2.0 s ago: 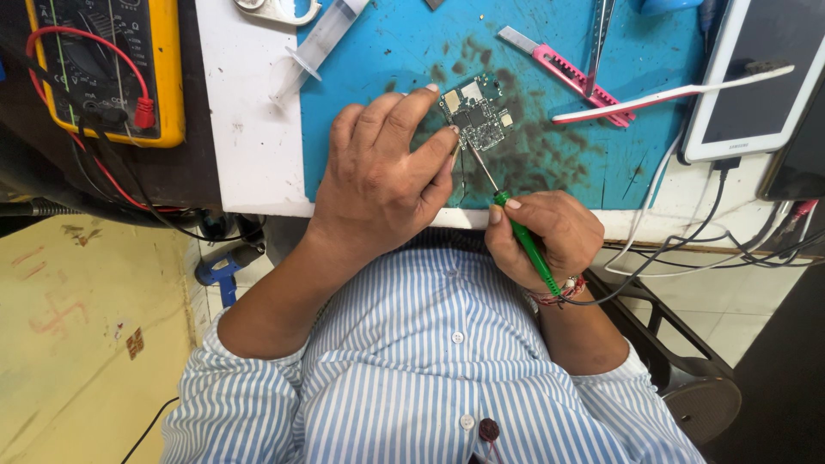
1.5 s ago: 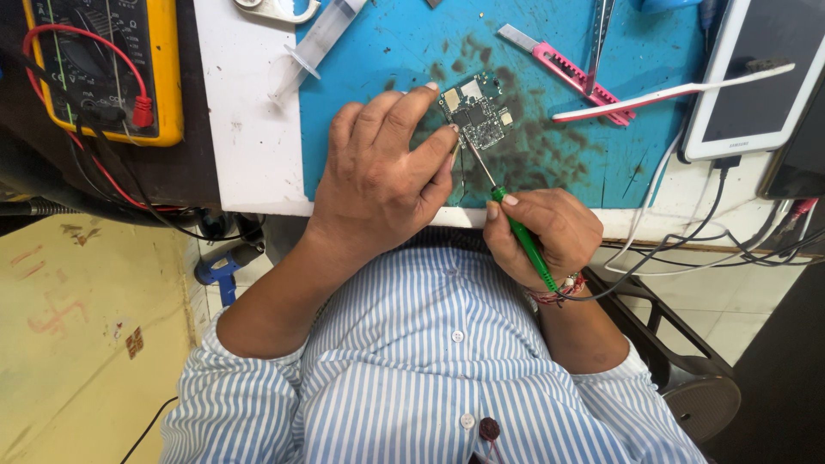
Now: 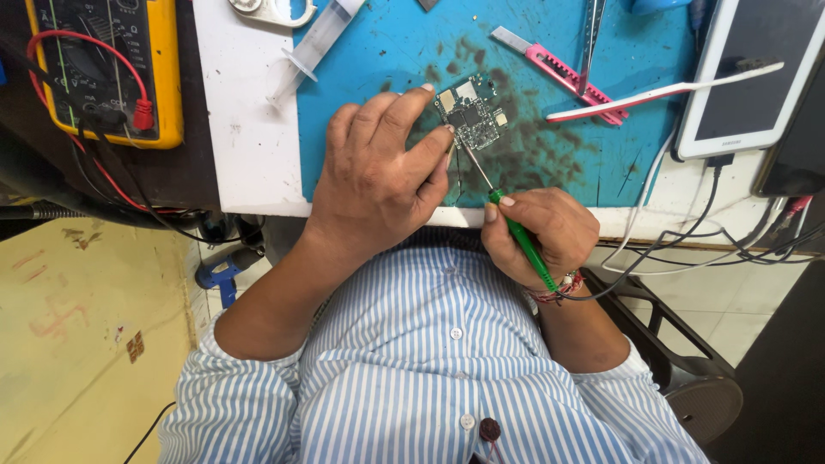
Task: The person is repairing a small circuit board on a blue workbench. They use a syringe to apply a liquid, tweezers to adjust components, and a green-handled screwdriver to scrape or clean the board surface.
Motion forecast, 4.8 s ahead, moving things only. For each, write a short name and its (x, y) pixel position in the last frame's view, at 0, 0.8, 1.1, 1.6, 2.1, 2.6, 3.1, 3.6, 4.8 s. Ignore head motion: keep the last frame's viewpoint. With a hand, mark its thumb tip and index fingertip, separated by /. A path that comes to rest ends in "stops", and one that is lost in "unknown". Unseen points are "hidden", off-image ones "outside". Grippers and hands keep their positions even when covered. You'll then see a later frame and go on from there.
small green circuit board: (470, 113) (464, 109) (464, 114) (457, 111) (451, 112) (451, 106) stops
green-handled corded tool: (514, 227) (625, 184) (598, 127) (541, 77) (557, 181) (533, 212) (528, 211) stops
left hand: (445, 157)/(441, 128) (456, 148)/(446, 87) (450, 155)/(440, 88) (450, 155)/(441, 90) (444, 162)/(434, 101) (444, 160)/(439, 122) (442, 157)/(442, 122) stops
right hand: (495, 203)/(511, 203) (655, 180)/(633, 172) (587, 122)/(596, 105) (534, 62)/(542, 44) (537, 168)/(556, 154) (508, 190)/(527, 184) (505, 189)/(520, 186) stops

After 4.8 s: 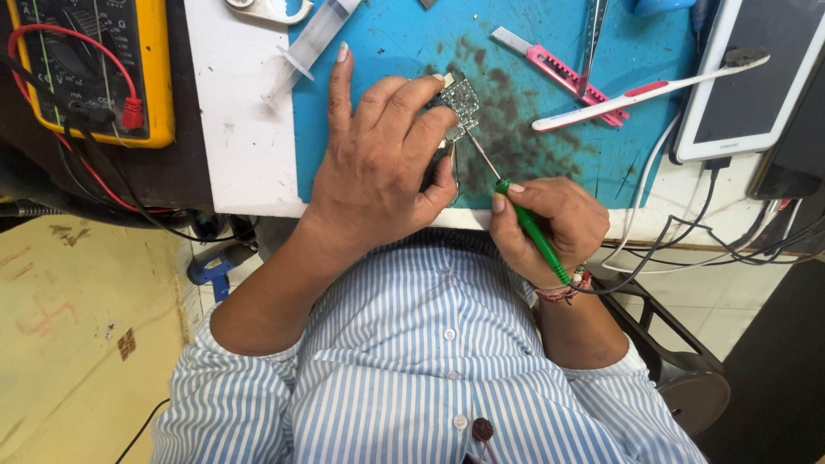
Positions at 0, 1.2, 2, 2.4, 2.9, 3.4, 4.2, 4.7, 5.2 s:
left hand: (444, 158)/(444, 118) (444, 159)/(443, 118) (443, 157)/(441, 118) (443, 158)/(442, 117) (440, 159)/(452, 114) (438, 158)/(432, 97) (441, 154)/(436, 130) stops

